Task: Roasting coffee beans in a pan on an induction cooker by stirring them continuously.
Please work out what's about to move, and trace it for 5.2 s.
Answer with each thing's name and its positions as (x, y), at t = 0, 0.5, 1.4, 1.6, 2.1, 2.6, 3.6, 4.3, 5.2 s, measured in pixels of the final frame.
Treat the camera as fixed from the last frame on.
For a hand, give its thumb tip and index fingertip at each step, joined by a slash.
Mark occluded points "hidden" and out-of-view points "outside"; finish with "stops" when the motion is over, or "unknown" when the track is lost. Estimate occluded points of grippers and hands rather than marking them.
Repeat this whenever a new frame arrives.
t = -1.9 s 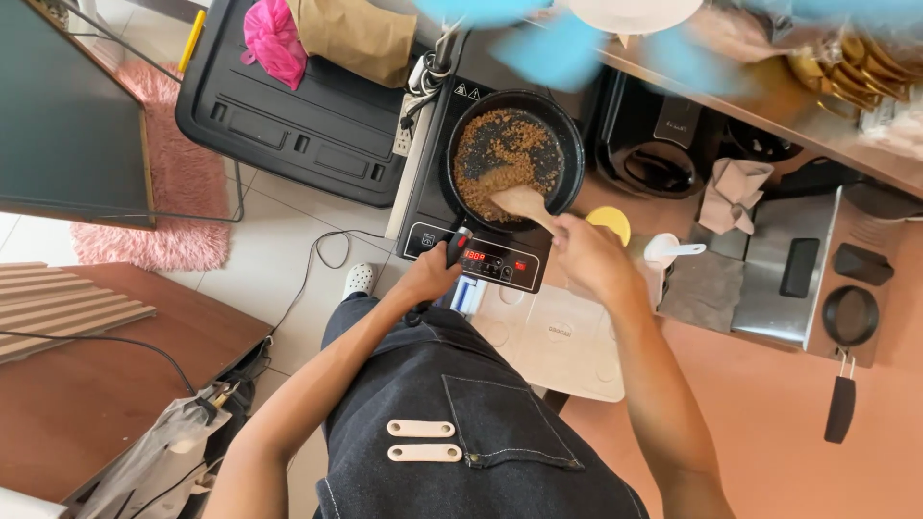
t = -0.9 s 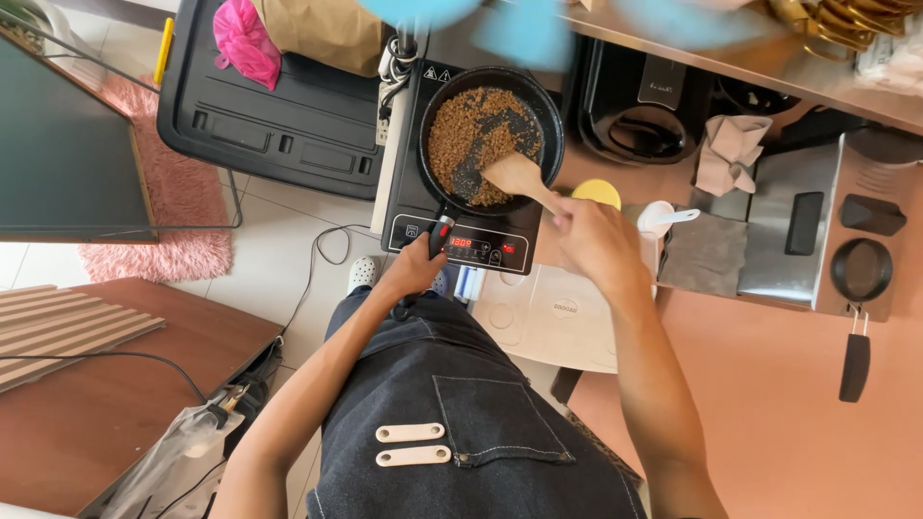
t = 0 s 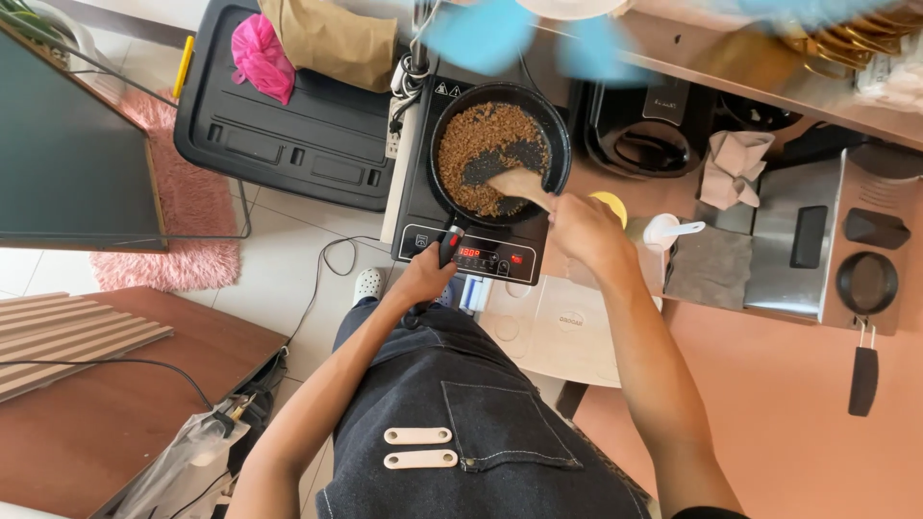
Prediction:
wooden spatula: (531, 190) (511, 184) (487, 154) (553, 139) (527, 189) (524, 204) (511, 189) (542, 201) (503, 194)
right hand: (551, 216)/(546, 201) (550, 205)/(539, 194) (527, 193)/(511, 161) (571, 181)/(565, 166) (566, 219)/(550, 194) (554, 229)/(549, 215) (554, 219)/(545, 206) (575, 226)/(570, 223) (527, 225)/(521, 217)

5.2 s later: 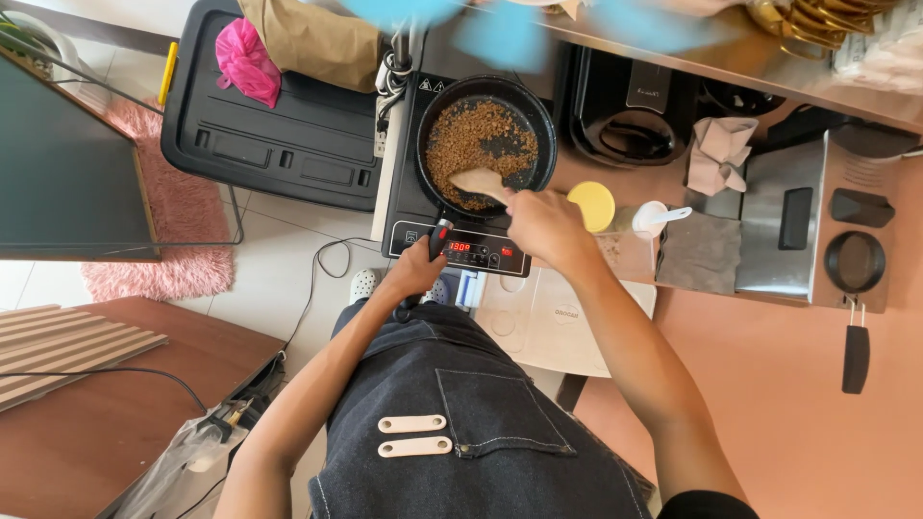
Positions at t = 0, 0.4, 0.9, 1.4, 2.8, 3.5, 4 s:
wooden spatula: (492, 186) (468, 164) (471, 135) (503, 145) (519, 132) (476, 130) (524, 130)
right hand: (518, 216)/(512, 208) (492, 196)/(489, 194) (487, 170)/(487, 160) (535, 186)/(525, 169) (542, 176)/(536, 150) (513, 177)/(500, 150) (547, 170)/(542, 152)

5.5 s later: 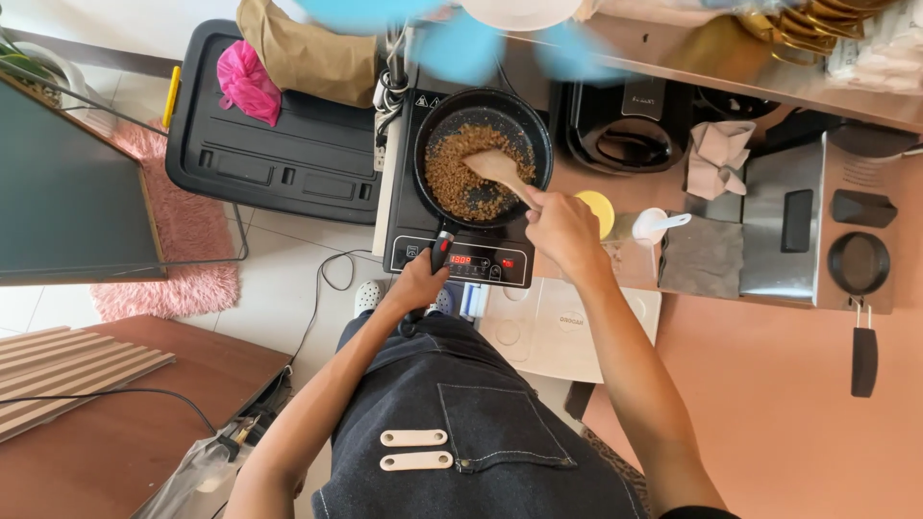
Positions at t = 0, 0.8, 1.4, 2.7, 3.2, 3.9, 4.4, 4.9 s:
wooden spatula: (506, 173) (489, 149) (486, 189) (522, 186) (502, 164) (533, 149) (519, 136) (519, 206)
right hand: (536, 221)/(528, 198) (526, 196)/(515, 163) (529, 221)/(511, 190) (541, 216)/(539, 200) (529, 203)/(527, 188) (547, 185)/(543, 176) (545, 169)/(542, 154) (552, 234)/(542, 218)

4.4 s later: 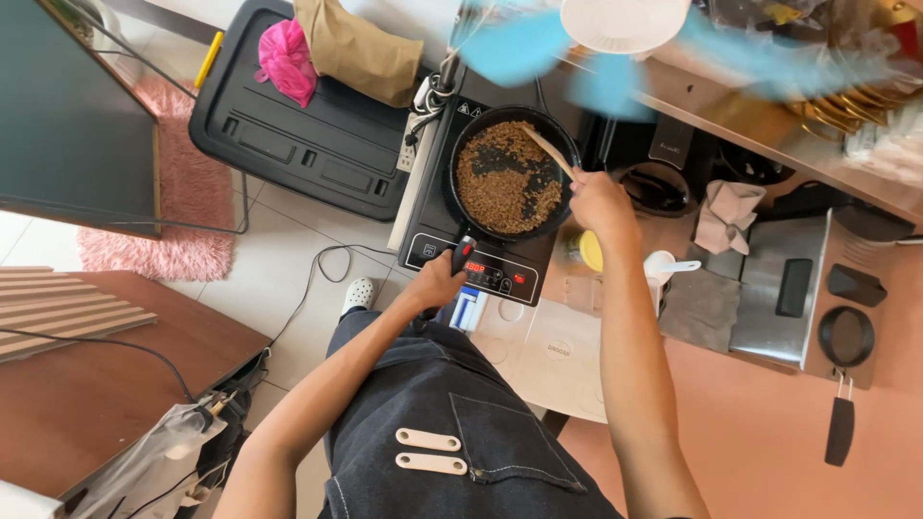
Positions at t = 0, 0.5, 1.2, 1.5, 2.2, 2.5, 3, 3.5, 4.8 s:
wooden spatula: (554, 153) (546, 220) (562, 202) (573, 177) (546, 231) (539, 190) (527, 198) (526, 193) (505, 168)
right hand: (574, 189)/(573, 173) (575, 252)/(566, 235) (586, 229)/(582, 225) (587, 206)/(593, 190) (574, 255)/(571, 239) (555, 221)/(558, 205) (542, 235)/(542, 209) (550, 231)/(545, 206) (525, 199)/(520, 182)

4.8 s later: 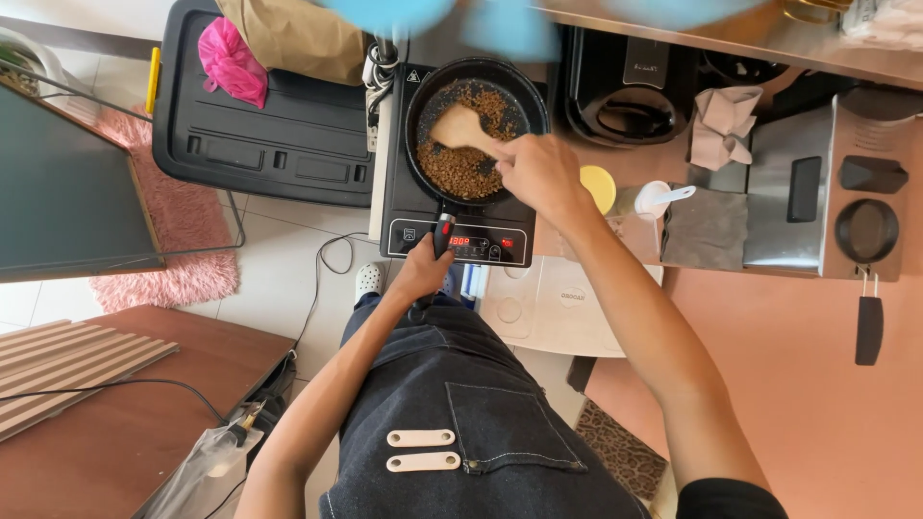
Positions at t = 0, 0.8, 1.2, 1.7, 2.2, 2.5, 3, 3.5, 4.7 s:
wooden spatula: (475, 137) (505, 161) (488, 150) (517, 167) (494, 174) (484, 175) (484, 135) (462, 131) (552, 160)
right hand: (502, 166)/(494, 148) (523, 190)/(523, 179) (510, 181)/(508, 170) (535, 188)/(533, 182) (525, 203)/(518, 188) (512, 206)/(506, 188) (504, 170)/(502, 159) (486, 167)/(482, 156) (572, 193)/(569, 180)

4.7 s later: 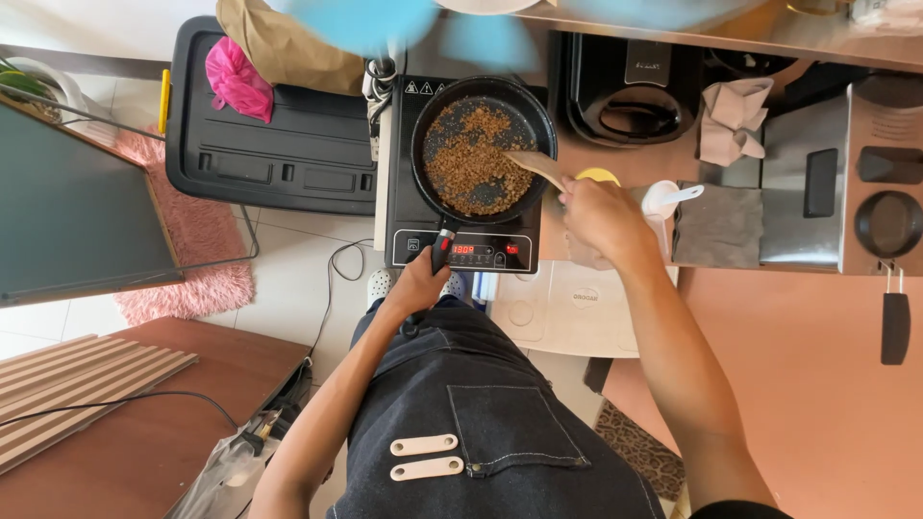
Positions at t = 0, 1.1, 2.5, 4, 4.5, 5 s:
wooden spatula: (545, 167) (499, 163) (507, 165) (505, 201) (511, 180) (509, 191)
left hand: (447, 266)/(440, 263) (449, 259)/(439, 262) (448, 261)/(438, 259) (439, 259)/(429, 265) (433, 252)/(411, 251) (437, 263)/(418, 262)
right hand: (566, 200)/(564, 187) (530, 198)/(516, 173) (539, 202)/(534, 182) (532, 267)/(535, 224) (551, 252)/(547, 229) (542, 255)/(541, 230)

